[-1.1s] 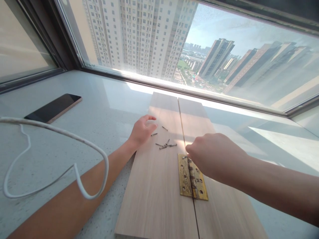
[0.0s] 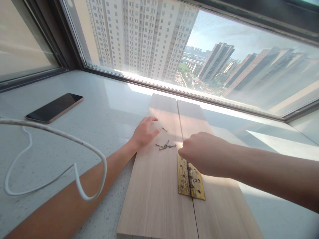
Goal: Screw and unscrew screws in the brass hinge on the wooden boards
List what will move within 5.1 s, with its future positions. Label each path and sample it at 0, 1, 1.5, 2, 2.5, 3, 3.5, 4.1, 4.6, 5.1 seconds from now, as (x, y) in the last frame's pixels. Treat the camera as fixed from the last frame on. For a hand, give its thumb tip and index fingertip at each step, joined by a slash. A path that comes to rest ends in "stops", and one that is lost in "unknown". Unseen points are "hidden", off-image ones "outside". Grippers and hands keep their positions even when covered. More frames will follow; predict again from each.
small black-handled screwdriver: hidden hidden (189, 157) (193, 149) (199, 153) (206, 157) hidden hidden (201, 147) (208, 156)
left hand: (159, 128)/(158, 121) (157, 127)/(157, 124) (168, 135)/(169, 133) (203, 157)/(206, 151) (214, 147)/(198, 165) (218, 142)/(202, 156) (219, 141)/(210, 161) (214, 138)/(196, 159) (219, 140)/(206, 157) (214, 134)/(203, 151)
right hand: (200, 157)/(198, 164) (200, 162)/(200, 171) (183, 133)/(178, 130) (244, 131)/(220, 127) (219, 159)/(220, 149) (216, 158)/(217, 150) stops

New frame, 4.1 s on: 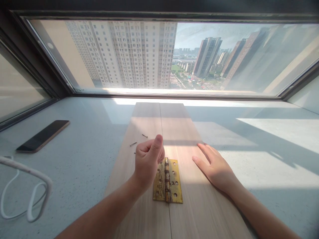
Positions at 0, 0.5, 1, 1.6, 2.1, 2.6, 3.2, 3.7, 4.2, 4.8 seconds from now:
small black-handled screwdriver: hidden (153, 148) (160, 156) (160, 156) (159, 154) (163, 154) (167, 150) (171, 147) (130, 134) (143, 132)
left hand: (161, 137)/(152, 160) (168, 138)/(163, 157) (161, 133)/(159, 151) (162, 135)/(159, 155) (162, 137)/(160, 152) (171, 133)/(164, 146) (166, 140)/(154, 162) (188, 149)/(169, 156) (123, 114)/(126, 130) (153, 134)/(152, 136)

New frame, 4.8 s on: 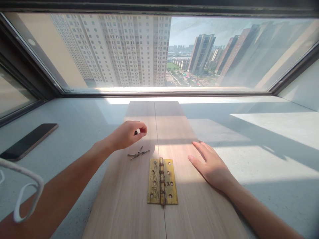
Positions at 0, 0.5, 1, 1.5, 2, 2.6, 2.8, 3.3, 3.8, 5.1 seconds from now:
small black-handled screwdriver: (136, 133) (158, 156) (135, 174) (91, 167) (90, 171) hidden hidden hidden (90, 174) (90, 175)
metal screw: hidden hidden (192, 168) (186, 170) (180, 171) (175, 167) (174, 167) (170, 163) (170, 169) (168, 170)
left hand: (146, 134)/(145, 137) (169, 159)/(169, 160) (168, 139)/(159, 152) (113, 141)/(112, 144) (119, 140)/(117, 144) (121, 140)/(118, 146) (120, 141)/(117, 146) (121, 141)/(116, 148) (122, 144)/(116, 151) (122, 143)/(114, 151)
right hand: (192, 155)/(194, 144) (189, 168)/(190, 166) (186, 168)/(184, 173) (204, 158)/(197, 157) (186, 170)/(181, 171) (183, 165)/(184, 172) (184, 167)/(185, 174) (179, 162)/(183, 171) (180, 168)/(183, 176) (180, 170)/(182, 179)

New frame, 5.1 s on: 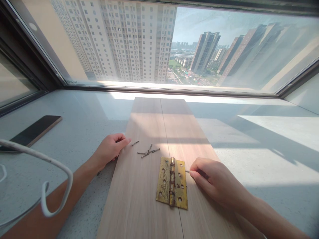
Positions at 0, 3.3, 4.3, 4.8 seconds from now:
metal screw: (188, 171) hidden (186, 168) (193, 163)
left hand: (131, 140)/(124, 148) (132, 134)/(133, 126) stops

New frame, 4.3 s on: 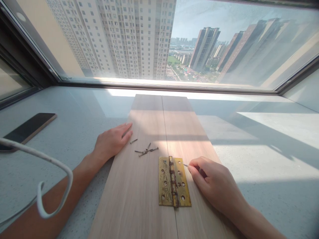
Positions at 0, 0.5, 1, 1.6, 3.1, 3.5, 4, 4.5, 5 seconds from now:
metal screw: (186, 165) (193, 160) (200, 160) (199, 157) (198, 151) (197, 150) (196, 149) (196, 151) (196, 153)
right hand: (192, 166)/(191, 171) (198, 162)/(197, 168) (204, 163)/(202, 166) (203, 159)/(201, 163) (201, 153)/(200, 157) (201, 152)/(200, 155) (200, 150)/(199, 154) (200, 153)/(200, 157) (200, 154)/(200, 159)

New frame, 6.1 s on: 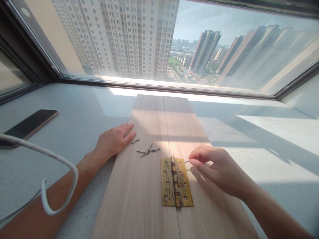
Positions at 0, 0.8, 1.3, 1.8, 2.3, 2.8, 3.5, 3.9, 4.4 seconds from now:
small black-handled screwdriver: hidden hidden hidden (117, 126) (168, 136) (177, 143) (178, 141) (179, 142) (184, 140)
left hand: (134, 133)/(133, 124) (135, 133)/(130, 126) (134, 133)/(130, 126) (134, 117)/(129, 123) (179, 107)/(170, 119) (191, 119)/(181, 128) (192, 122)/(180, 128) (192, 124)/(180, 129) (203, 133)/(187, 134)
right hand: (194, 160)/(193, 167) (186, 157)/(185, 162) (187, 160)/(184, 164) (190, 166)/(178, 166) (190, 171)/(183, 159) (189, 164)/(184, 167) (188, 160)/(188, 169) (187, 161)/(187, 169) (188, 161)/(186, 166)

